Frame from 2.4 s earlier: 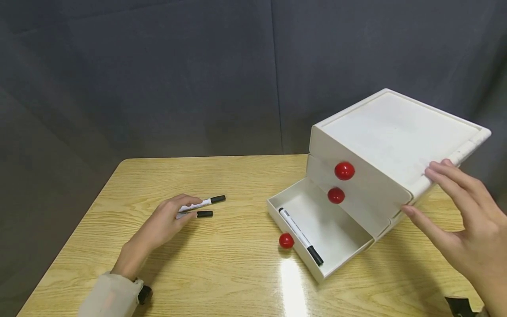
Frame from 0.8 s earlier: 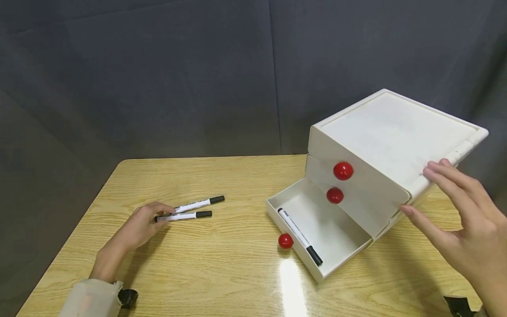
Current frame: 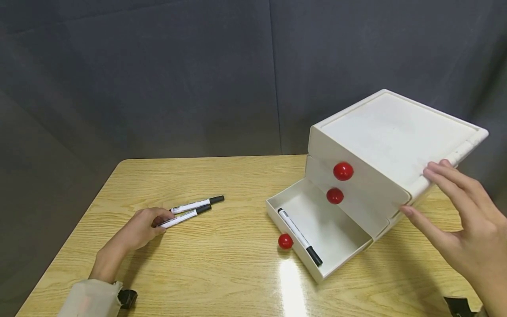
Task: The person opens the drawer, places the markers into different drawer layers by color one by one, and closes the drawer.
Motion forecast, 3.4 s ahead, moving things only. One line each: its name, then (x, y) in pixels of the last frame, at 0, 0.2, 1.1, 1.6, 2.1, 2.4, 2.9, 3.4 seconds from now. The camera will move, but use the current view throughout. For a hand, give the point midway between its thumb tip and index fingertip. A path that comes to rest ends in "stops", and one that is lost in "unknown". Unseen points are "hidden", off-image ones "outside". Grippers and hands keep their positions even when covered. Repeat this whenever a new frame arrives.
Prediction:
white marker with black cap: (183, 217) (185, 218) (199, 215) (209, 213) (218, 211) (225, 208) (235, 206) (249, 204)
left hand: (178, 221) (179, 220) (190, 215) (199, 213) (207, 209) (214, 207) (224, 204) (235, 200)

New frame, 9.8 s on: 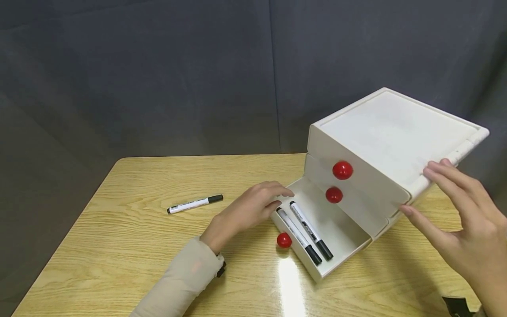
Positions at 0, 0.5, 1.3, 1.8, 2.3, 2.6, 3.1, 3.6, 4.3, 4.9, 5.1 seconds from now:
left hand: (285, 198) (280, 196) (267, 194) (255, 194) (244, 194) (238, 194) (227, 196) (218, 198) (204, 199) (195, 200) (192, 202)

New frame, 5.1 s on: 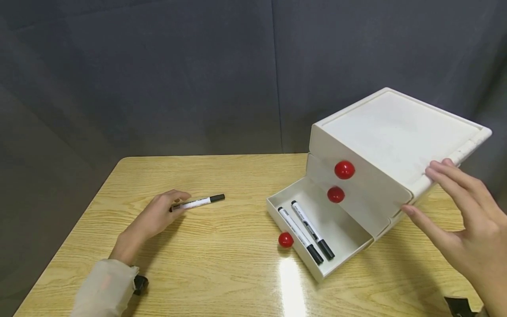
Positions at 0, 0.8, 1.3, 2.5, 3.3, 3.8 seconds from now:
white marker with black cap: (197, 203) (197, 204) (197, 205) (215, 200) (233, 195) (247, 196)
left hand: (194, 201) (189, 207) (190, 206) (204, 199) (220, 194) (232, 194)

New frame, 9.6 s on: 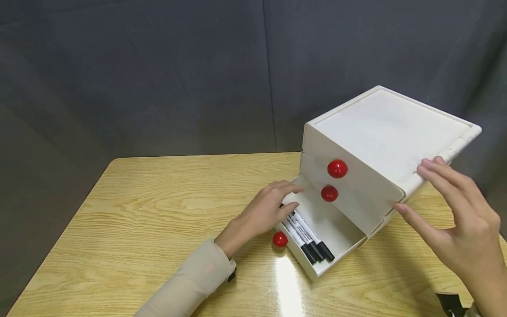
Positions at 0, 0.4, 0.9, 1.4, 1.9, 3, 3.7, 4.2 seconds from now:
white marker with black cap: (302, 233) (302, 233) (302, 233) (302, 233) (302, 233) (304, 231) (311, 225) (324, 217)
white marker with black cap: (312, 232) (312, 232) (312, 232) (312, 232) (312, 232) (314, 231) (320, 225) (332, 218)
white drawer with red knob: (311, 228) (311, 228) (311, 228) (311, 228) (311, 228) (313, 227) (317, 223) (323, 219)

